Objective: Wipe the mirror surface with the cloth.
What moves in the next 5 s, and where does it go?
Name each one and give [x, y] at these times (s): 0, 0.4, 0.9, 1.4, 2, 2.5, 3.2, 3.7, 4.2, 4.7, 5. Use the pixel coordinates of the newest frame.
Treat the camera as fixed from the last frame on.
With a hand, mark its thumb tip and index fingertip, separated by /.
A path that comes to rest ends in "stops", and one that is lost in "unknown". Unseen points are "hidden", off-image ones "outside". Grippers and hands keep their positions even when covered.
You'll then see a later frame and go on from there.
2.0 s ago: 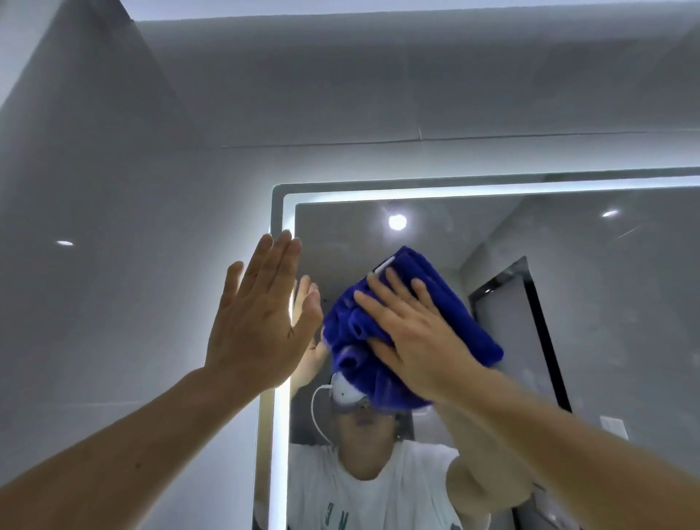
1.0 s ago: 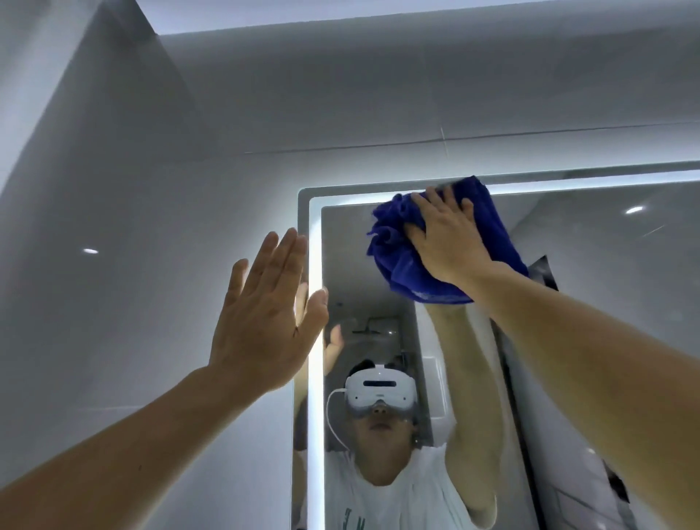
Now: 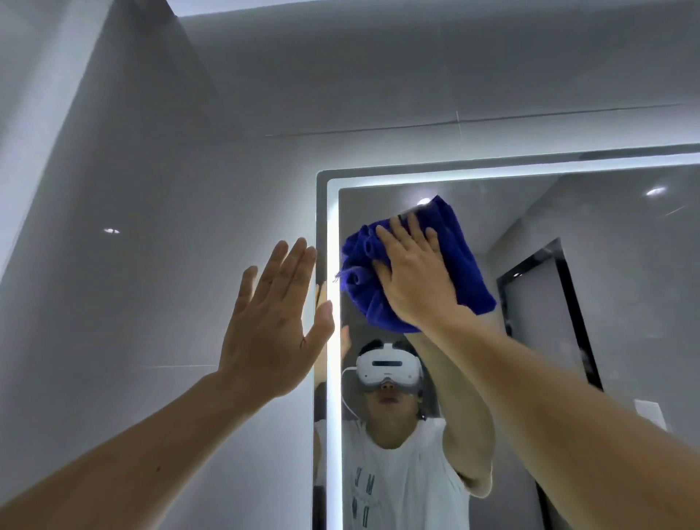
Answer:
blue cloth: [416, 266] [447, 406] [409, 253] [451, 308] outside [484, 518] outside outside outside outside outside
left hand: [330, 300]/[313, 245] [345, 311]/[329, 262] [345, 285]/[327, 237] [366, 317]/[349, 267] [341, 397]/[325, 339] [363, 440]/[346, 378] [425, 492]/[396, 424] outside/[415, 500] outside/[439, 516] outside/[470, 497] outside/[487, 488]
right hand: [380, 253]/[378, 225] [413, 425]/[388, 393] [376, 245]/[377, 224] [412, 306]/[404, 274] outside/[380, 494] outside/[429, 479] outside outside outside outside/[597, 485] outside

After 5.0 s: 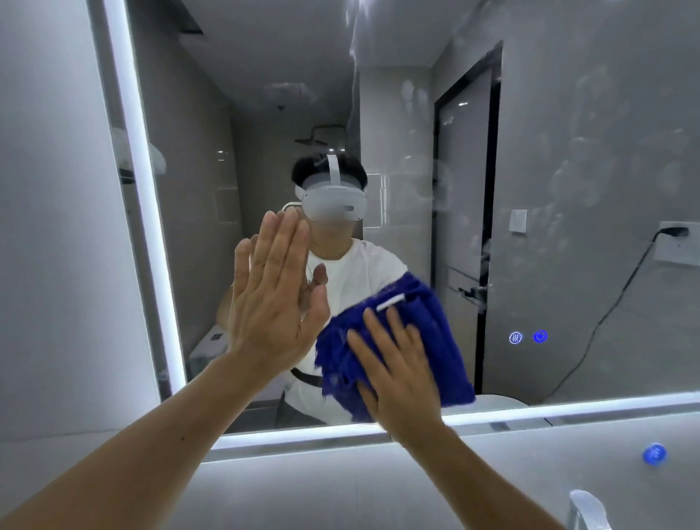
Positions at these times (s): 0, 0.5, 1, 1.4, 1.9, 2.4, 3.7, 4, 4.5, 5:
blue cloth: [395, 350] [426, 383] [383, 387] [411, 175] [417, 264] [352, 227] [372, 108] [339, 218] [353, 77] [391, 212]
left hand: [314, 275]/[297, 221] [302, 275]/[285, 218] [302, 275]/[284, 218] [279, 243]/[254, 173] [278, 201]/[251, 126] [262, 147]/[232, 76] [243, 119]/[217, 47] [235, 121]/[205, 48] [219, 97]/[196, 26] [220, 89]/[194, 12]
right hand: [353, 362]/[353, 325] [392, 402]/[377, 365] [357, 415]/[333, 382] [380, 151]/[395, 110] [380, 273]/[368, 233] [310, 242]/[302, 203] [332, 77]/[344, 27] [299, 234]/[285, 202] [314, 43]/outside [363, 231]/[336, 199]

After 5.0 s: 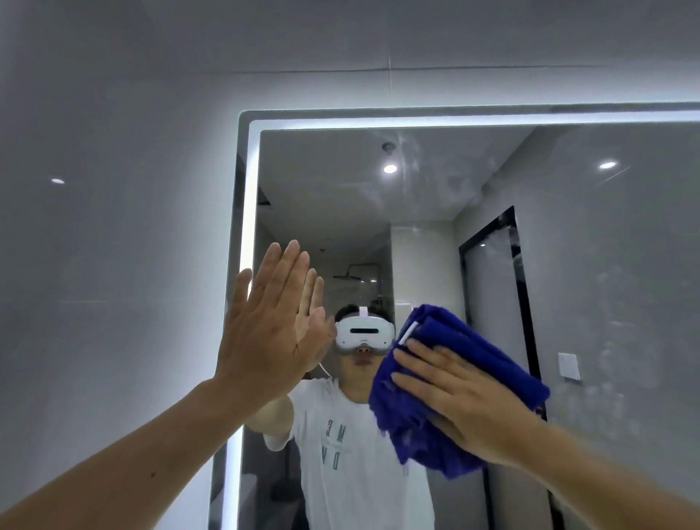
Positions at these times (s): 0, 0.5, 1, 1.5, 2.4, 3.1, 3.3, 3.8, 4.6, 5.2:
blue cloth: [451, 390] [399, 265] [456, 243] [427, 299] [424, 218] [371, 213] [404, 255] [358, 191] [430, 259] [502, 351]
left hand: [322, 306]/[307, 255] [336, 278]/[321, 228] [362, 245]/[343, 190] [373, 213]/[357, 160] [371, 179]/[352, 135] [332, 179]/[313, 128] [330, 186]/[314, 139] [286, 206]/[270, 165] [341, 261]/[325, 210] [363, 320]/[348, 272]
right hand: [425, 408]/[397, 374] [366, 256]/[366, 219] [429, 228]/[422, 200] [396, 307]/[381, 277] [387, 218]/[376, 184] [331, 213]/[318, 183] [374, 263]/[352, 235] [326, 178]/[320, 153] [400, 244]/[407, 210] [469, 364]/[452, 322]

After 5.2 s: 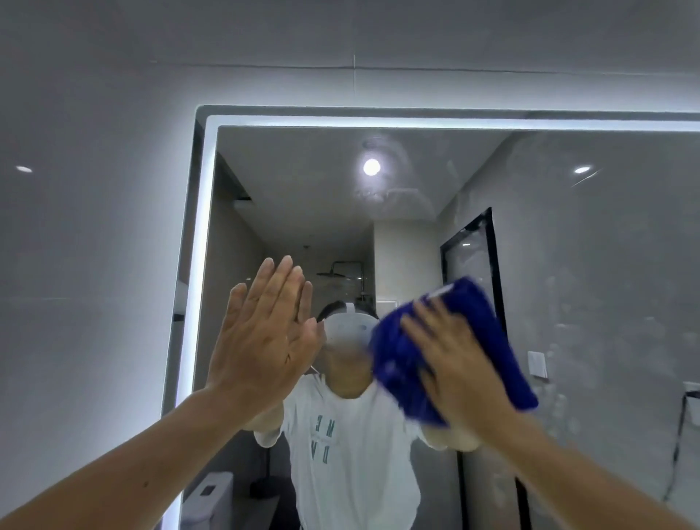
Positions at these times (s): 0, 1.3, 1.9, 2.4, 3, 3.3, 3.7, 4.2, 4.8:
blue cloth: [451, 352] [474, 373] [473, 496] outside outside [449, 448] outside outside outside
left hand: [312, 321]/[300, 272] [350, 368]/[335, 312] [413, 375]/[385, 315] [411, 383]/[391, 323] [404, 398]/[383, 335] [387, 391]/[368, 331] [409, 414]/[389, 352] [375, 478]/[361, 414] outside/[346, 466]
right hand: [420, 365]/[403, 323] [449, 356]/[463, 319] [437, 495]/[430, 443] outside/[402, 479] outside [419, 437]/[434, 397] outside outside/[422, 505] outside

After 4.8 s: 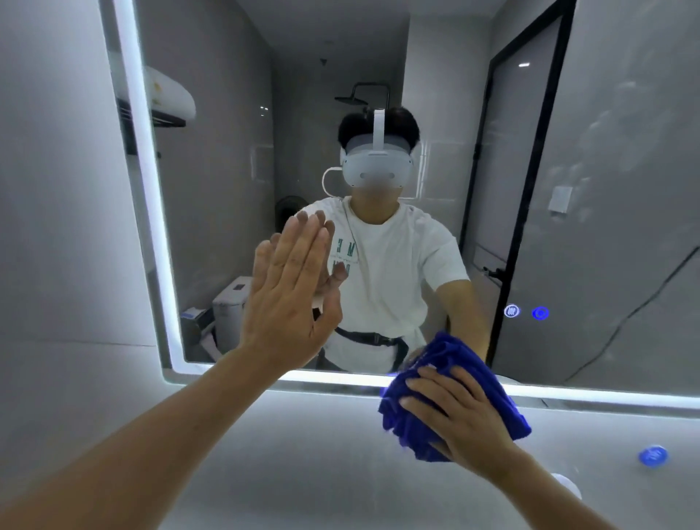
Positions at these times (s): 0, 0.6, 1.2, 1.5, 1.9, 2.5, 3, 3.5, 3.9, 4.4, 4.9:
blue cloth: [452, 399] [450, 392] [448, 379] [492, 388] [455, 388] [322, 370] [461, 400] [449, 190] [504, 118] [547, 104] [448, 212]
left hand: [333, 280]/[320, 228] [402, 268]/[390, 210] [447, 285]/[444, 227] [438, 301]/[429, 246] [360, 295]/[345, 243] [284, 281]/[273, 223] [363, 267]/[349, 208] [373, 175]/[356, 96] [401, 104]/[377, 14] [384, 78]/outside [411, 60]/outside
right hand: [427, 434]/[406, 392] [423, 427]/[408, 384] [418, 408]/[414, 363] [463, 419]/[456, 378] [422, 411]/[424, 366] [296, 413]/[282, 362] [427, 430]/[421, 379] [422, 172]/[434, 135] [470, 98]/[491, 56] [507, 98]/[520, 45] [406, 223]/[397, 183]

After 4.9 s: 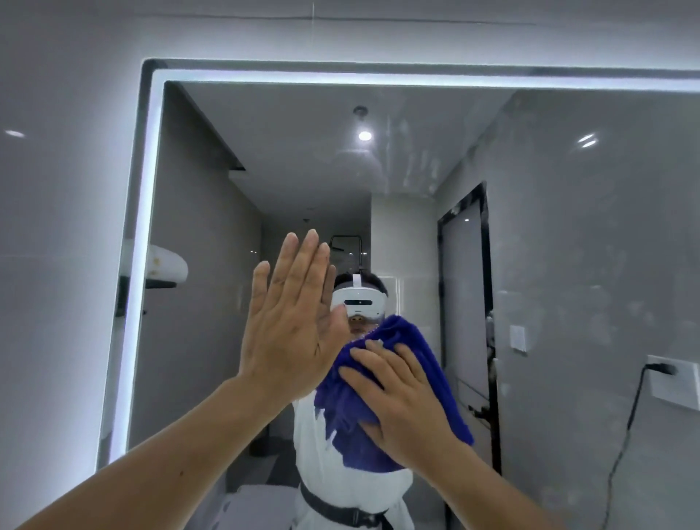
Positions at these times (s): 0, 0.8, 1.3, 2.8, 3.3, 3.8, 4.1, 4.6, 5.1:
blue cloth: [389, 394] [403, 299] [422, 194] [415, 124] [432, 234] [378, 145] [392, 263] [456, 183] [525, 212]
left hand: [336, 303]/[318, 245] [382, 237]/[364, 180] [361, 184]/[342, 131] [324, 136]/[309, 76] [329, 148]/[317, 90] [321, 161]/[309, 109] [326, 160]/[310, 106] [344, 189]/[333, 140] [383, 199]/[373, 151]
right hand: [354, 407]/[344, 370] [360, 302]/[350, 272] [404, 173]/[405, 144] [399, 89]/[397, 68] [404, 243]/[381, 216] [356, 127]/[345, 96] [360, 273]/[338, 245] [440, 158]/[446, 126] [500, 217]/[484, 186]

